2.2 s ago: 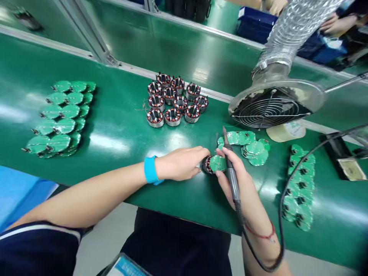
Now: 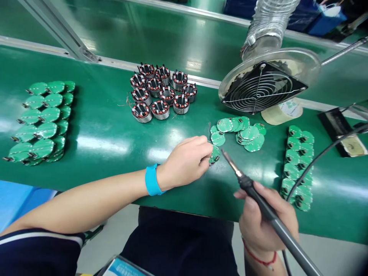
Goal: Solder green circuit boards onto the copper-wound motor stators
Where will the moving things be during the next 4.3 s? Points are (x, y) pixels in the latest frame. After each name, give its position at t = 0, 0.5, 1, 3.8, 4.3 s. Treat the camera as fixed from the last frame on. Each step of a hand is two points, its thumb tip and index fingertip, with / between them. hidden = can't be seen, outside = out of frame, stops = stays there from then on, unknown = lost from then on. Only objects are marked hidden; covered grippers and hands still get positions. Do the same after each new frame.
soldering iron: hidden hidden hidden (269, 205) (261, 174)
left hand: (203, 154)/(202, 164) (203, 154)/(203, 164) (203, 154)/(203, 164) (207, 157)/(204, 164) (206, 151)/(208, 149)

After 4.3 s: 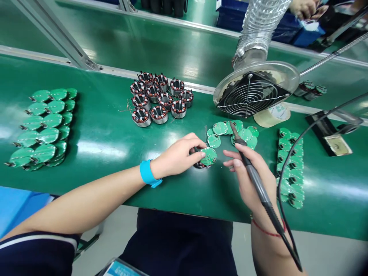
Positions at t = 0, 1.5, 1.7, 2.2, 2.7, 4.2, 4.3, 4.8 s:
soldering iron: (253, 172) (225, 169) (228, 168) (235, 172) (230, 174) (226, 184) (231, 184) (240, 184)
copper-wound motor stator: (200, 159) (201, 160) (203, 160) (206, 165) (205, 167) (206, 168) (207, 168) (210, 173)
round green circuit board: (208, 156) (207, 159) (208, 159) (210, 162) (209, 163) (212, 168) stops
left hand: (203, 153)/(205, 151) (206, 171)/(205, 153) (207, 171)/(206, 152) (213, 171)/(214, 159) (210, 171)/(217, 163) (205, 174)/(214, 165) (203, 175)/(214, 166) (207, 186)/(222, 167)
right hand: (231, 161)/(231, 145) (211, 167)/(204, 150) (211, 167)/(209, 149) (217, 170)/(225, 150) (215, 169)/(222, 154) (207, 176)/(218, 161) (209, 177)/(221, 161) (219, 179)/(232, 157)

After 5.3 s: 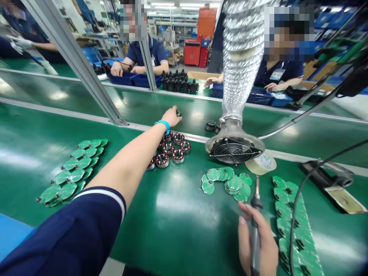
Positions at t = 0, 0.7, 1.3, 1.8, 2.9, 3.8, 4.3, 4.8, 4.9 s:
soldering iron: (255, 234) (251, 234) (215, 203) (224, 216) (213, 217) (251, 257) (246, 259) (241, 250) (231, 235)
copper-wound motor stator: (178, 115) (162, 121) (162, 121) (162, 121) (162, 121) (162, 121) (162, 121) hidden hidden
round green circuit board: (178, 112) (161, 117) (161, 117) (161, 117) (161, 117) (161, 117) (161, 117) hidden hidden
copper-wound motor stator: (178, 156) (178, 157) (185, 195) (191, 211) (185, 208) hidden hidden hidden hidden
round green circuit board: (208, 187) (208, 187) (209, 195) (214, 209) (193, 204) (196, 207) stops
left hand: (182, 120)/(179, 112) (176, 164)/(176, 159) (185, 202)/(191, 187) (186, 211)/(189, 202) (196, 213)/(192, 217) (189, 203)/(188, 210) stops
right hand: (240, 216)/(241, 204) (237, 215)/(233, 202) (211, 204)/(203, 190) (219, 218)/(210, 199) (200, 210)/(197, 197) (230, 244)/(233, 232) (222, 247)/(228, 235) (222, 239)/(224, 221) (218, 226)/(220, 205)

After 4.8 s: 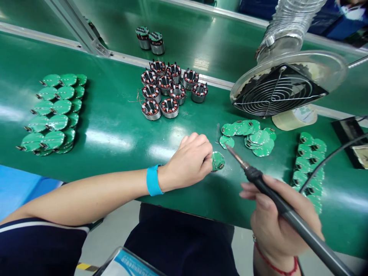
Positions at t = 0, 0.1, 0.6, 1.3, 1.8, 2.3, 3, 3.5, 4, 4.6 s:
soldering iron: (281, 204) (269, 189) (229, 173) (225, 173) (226, 174) (240, 176) (263, 194) (265, 194) (266, 194) (228, 168)
left hand: (205, 156)/(204, 163) (206, 156)/(205, 162) (198, 156)/(194, 162) (185, 147)/(185, 152) (191, 149)/(187, 156) (212, 158)/(209, 163) (208, 161)/(206, 168) (207, 161)/(205, 168) (207, 161)/(205, 168) (193, 153)/(189, 162)
right hand: (251, 191)/(258, 175) (246, 179)/(256, 159) (214, 168)/(215, 148) (213, 168)/(211, 147) (213, 168)/(211, 146) (219, 167)/(228, 146) (243, 188)/(249, 171) unknown

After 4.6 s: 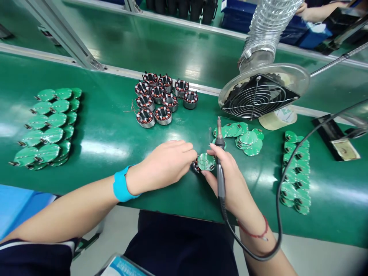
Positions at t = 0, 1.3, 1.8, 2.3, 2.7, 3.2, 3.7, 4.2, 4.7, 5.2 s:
soldering iron: (220, 169) hidden hidden (260, 212) (240, 178) (234, 171) (221, 173) (220, 173) (227, 170) (227, 172)
left hand: (187, 157)/(184, 165) (197, 165)/(197, 172) (199, 164)/(197, 174) (199, 166)/(197, 174) (202, 160)/(205, 160) (201, 174)/(204, 155) (200, 172)/(201, 162) (200, 177)/(204, 157) (205, 174)/(207, 162) (205, 176)/(206, 162)

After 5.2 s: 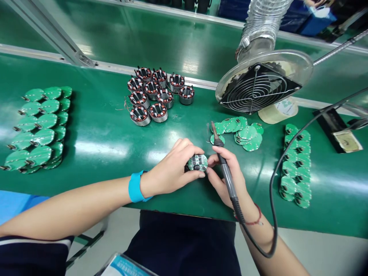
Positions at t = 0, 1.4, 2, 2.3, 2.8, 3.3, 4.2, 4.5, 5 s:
soldering iron: (225, 169) (221, 173) (226, 174) (232, 180) (227, 185) (229, 185) (288, 151) (301, 155) (234, 156)
copper-wound motor stator: (195, 166) (193, 172) (196, 171) (199, 170) (202, 169) (204, 169) (190, 46) (182, 50) (169, 58)
round green circuit board: (198, 163) (195, 168) (200, 167) (204, 171) (207, 170) (210, 170) (192, 40) (183, 44) (168, 50)
copper-wound motor stator: (187, 94) (187, 94) (187, 94) (187, 94) (187, 94) (187, 94) (187, 94) (187, 94) (191, 124)
left hand: (203, 173)/(203, 159) (199, 179)/(202, 165) (205, 180)/(200, 164) (204, 164)/(200, 165) (204, 176)/(210, 163) (206, 181)/(214, 164) (195, 52)/(187, 41) (193, 54)/(187, 44) (187, 128)/(187, 130)
right hand: (208, 168)/(211, 149) (207, 169)/(208, 156) (206, 171)/(215, 150) (211, 170)/(222, 154) (206, 179)/(215, 157) (209, 179)/(217, 162) (275, 133)/(277, 123) (289, 139)/(286, 133) (230, 154)/(221, 145)

